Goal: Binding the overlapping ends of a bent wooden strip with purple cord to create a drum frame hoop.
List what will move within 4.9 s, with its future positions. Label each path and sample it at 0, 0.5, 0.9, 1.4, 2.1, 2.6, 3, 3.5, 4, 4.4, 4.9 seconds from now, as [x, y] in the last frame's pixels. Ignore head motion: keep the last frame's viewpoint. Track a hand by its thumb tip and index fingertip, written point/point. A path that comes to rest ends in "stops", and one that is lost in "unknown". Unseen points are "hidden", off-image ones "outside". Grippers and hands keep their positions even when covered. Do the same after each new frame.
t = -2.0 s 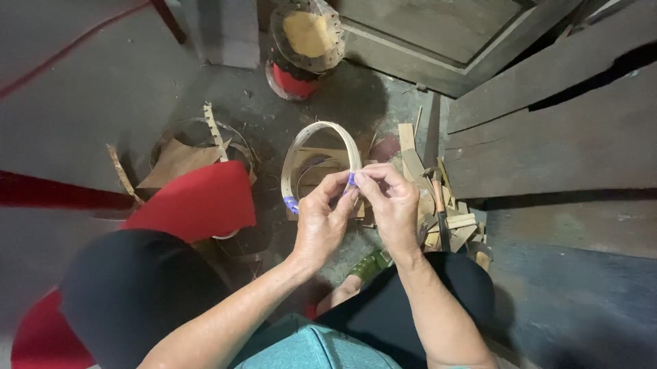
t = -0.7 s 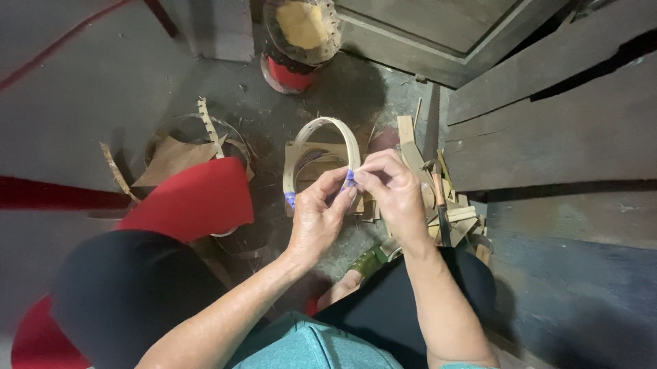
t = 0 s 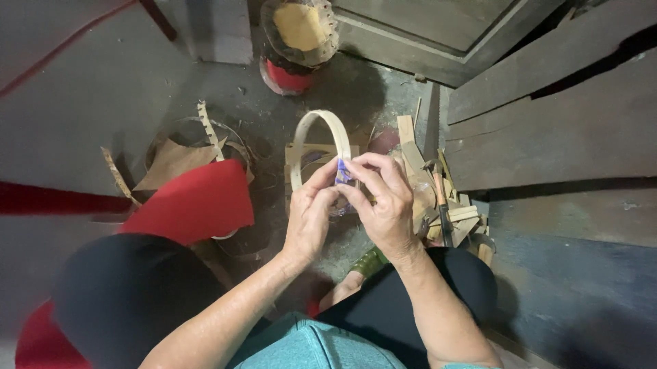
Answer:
pale wooden hoop with purple binding: [320, 162] [318, 167] [318, 166] [329, 165] [318, 162] [349, 158] [352, 162] [305, 143] [267, 129] [322, 143] [342, 157]
green bamboo hoop with purple cord: hidden hidden hidden hidden hidden [335, 188] [335, 188] [324, 185] [355, 158] [435, 125] [357, 152]
left hand: [338, 186]/[348, 157] [324, 167]/[332, 168] [323, 165]/[330, 167] [340, 168]/[342, 161] [297, 145]/[302, 150] [291, 148]/[310, 149] [304, 153]/[317, 163] [245, 130]/[272, 126] [213, 122]/[235, 117] [256, 130]/[278, 136] [280, 138]/[294, 155]
right hand: [336, 181]/[344, 160] [331, 181]/[331, 163] [329, 177]/[328, 175] [334, 173]/[331, 178] [349, 181]/[350, 169] [418, 133]/[387, 145] [408, 147]/[374, 161] [349, 175]/[364, 171] [376, 173]/[377, 173] [454, 151]/[450, 144] [405, 159]/[404, 147]

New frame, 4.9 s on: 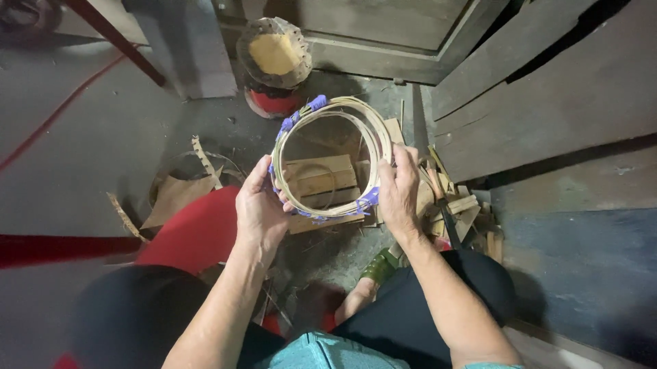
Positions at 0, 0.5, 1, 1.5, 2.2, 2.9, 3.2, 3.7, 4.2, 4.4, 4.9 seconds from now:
pale wooden hoop with purple binding: [325, 164] [325, 163] [332, 171] [342, 184] [331, 172] [245, 170] [254, 178] [261, 186] [134, 189] [262, 165] [306, 185]
green bamboo hoop with purple cord: [334, 156] [330, 158] [334, 168] [345, 184] [336, 166] [341, 157] [389, 135] [386, 151] [383, 142] [392, 139] [402, 134]
small thin bamboo ring: [310, 188] [310, 188] [310, 188] [310, 188] [310, 188] [310, 188] [310, 188] [266, 188] [209, 197] stops
left hand: [264, 155]/[279, 168] [263, 155]/[283, 164] [271, 160]/[286, 163] [290, 171]/[301, 167] [272, 161]/[287, 153] [272, 160]/[277, 154] [295, 192]/[288, 177] [295, 196]/[287, 194] [195, 183]/[163, 175] [275, 189]/[265, 178] [339, 197]/[326, 180]
right hand: [387, 157]/[384, 146] [379, 165]/[377, 150] [403, 141]/[371, 138] [396, 135]/[379, 167] [412, 144]/[366, 153] [385, 145]/[374, 136] [431, 143]/[422, 136] [430, 153]/[419, 148] [424, 143]/[411, 137] [428, 142]/[417, 136] [432, 150]/[422, 145]

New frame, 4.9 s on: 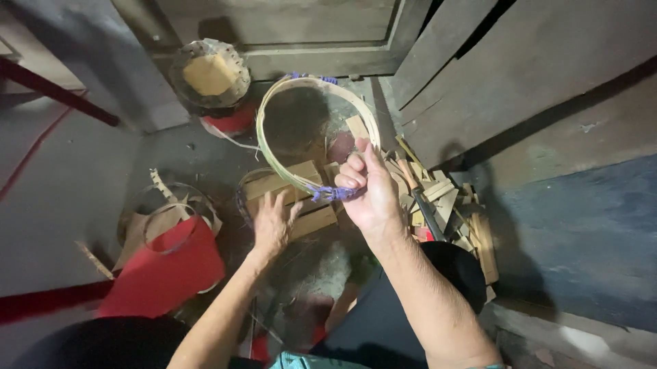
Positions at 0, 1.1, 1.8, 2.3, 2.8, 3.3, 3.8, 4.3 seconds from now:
pale wooden hoop with purple binding: [268, 200] [245, 200] stops
green bamboo hoop with purple cord: [318, 137] [240, 207] [242, 204] [242, 191] [260, 189] [290, 198] [273, 212] [275, 220]
left hand: [302, 207]/[287, 191] [201, 194]/[224, 185] [236, 200]/[248, 182] [188, 191]/[215, 179] [191, 197]/[230, 180] [221, 201]/[241, 183] [203, 201]/[233, 185] [217, 197]/[233, 189]
right hand: [371, 145]/[358, 142] [255, 236]/[257, 213] [290, 220]/[282, 209] [253, 258]/[266, 235] [249, 247]/[277, 249] [332, 131]/[334, 116] [314, 169]/[298, 169] [313, 176]/[300, 181]

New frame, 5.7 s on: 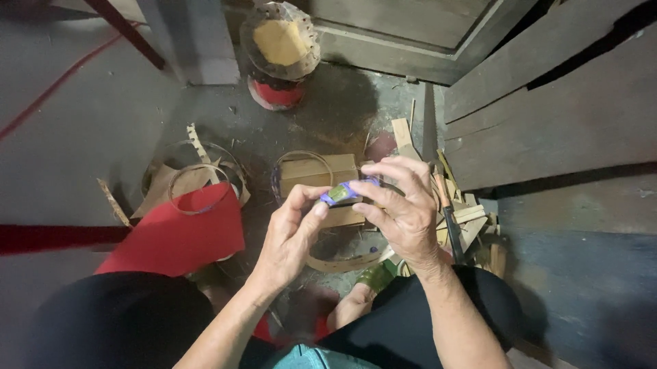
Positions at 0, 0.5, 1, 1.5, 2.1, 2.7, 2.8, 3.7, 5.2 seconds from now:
green bamboo hoop with purple cord: [347, 220] [353, 210] [315, 194] [313, 202] [333, 199] [341, 205] [344, 204] [294, 173] [315, 199]
left hand: [321, 208]/[331, 195] [345, 221]/[342, 188] [337, 217]/[336, 189] [340, 216]/[340, 199] [335, 210]/[335, 184] [332, 203]/[329, 201] [328, 202]/[335, 203] [335, 211]/[335, 208] [334, 211]/[330, 182]
right hand: [354, 205]/[351, 183] [368, 193]/[368, 192] [344, 197]/[345, 198] [343, 204]/[346, 204] [358, 188]/[354, 186] [352, 189]/[352, 188] [356, 191]/[356, 189] [355, 192]/[360, 190] [345, 191]/[345, 191]

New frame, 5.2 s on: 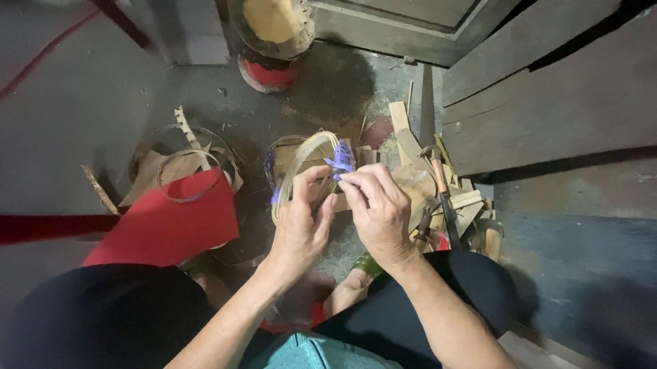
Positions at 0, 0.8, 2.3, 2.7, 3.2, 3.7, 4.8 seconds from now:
green bamboo hoop with purple cord: [311, 184] [342, 207] [363, 216] [358, 207] [359, 210] [340, 179] [350, 170]
left hand: [331, 198]/[327, 167] [324, 189]/[330, 182] [317, 189]/[323, 175] [316, 185]/[321, 172] [303, 181]/[311, 169] [324, 193]/[312, 183] [337, 202]/[331, 166]
right hand: [342, 177]/[342, 177] [348, 183]/[338, 176] [325, 193]/[326, 198] [328, 191]/[332, 193] [319, 216]/[332, 224] [355, 195]/[355, 170] [345, 206]/[346, 211]

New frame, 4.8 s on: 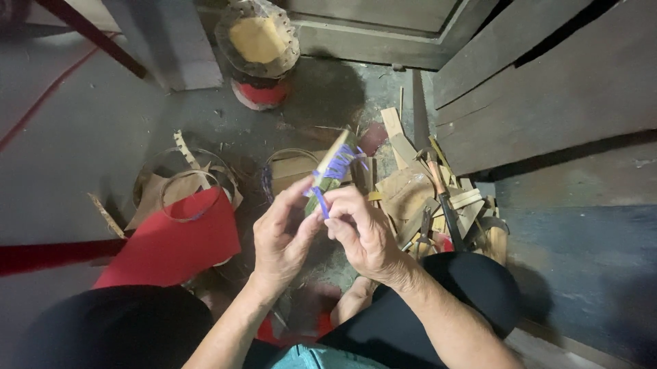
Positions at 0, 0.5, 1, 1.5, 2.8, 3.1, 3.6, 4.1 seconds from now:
green bamboo hoop with purple cord: [332, 179] [318, 184] [341, 212] [341, 221] [340, 223] [338, 214] [342, 191] [339, 196]
left hand: [322, 212]/[313, 177] [293, 193]/[292, 176] [307, 202]/[315, 182] [320, 208]/[329, 190] [296, 198]/[303, 184] [330, 210]/[326, 195] [311, 193]/[310, 166] [303, 191]/[302, 169]
right hand: [328, 215]/[329, 220] [293, 297]/[276, 266] [351, 185]/[341, 170] [346, 199]/[333, 180] [368, 186]/[351, 175] [341, 191]/[336, 182] [304, 254]/[306, 258] [290, 253]/[305, 265]

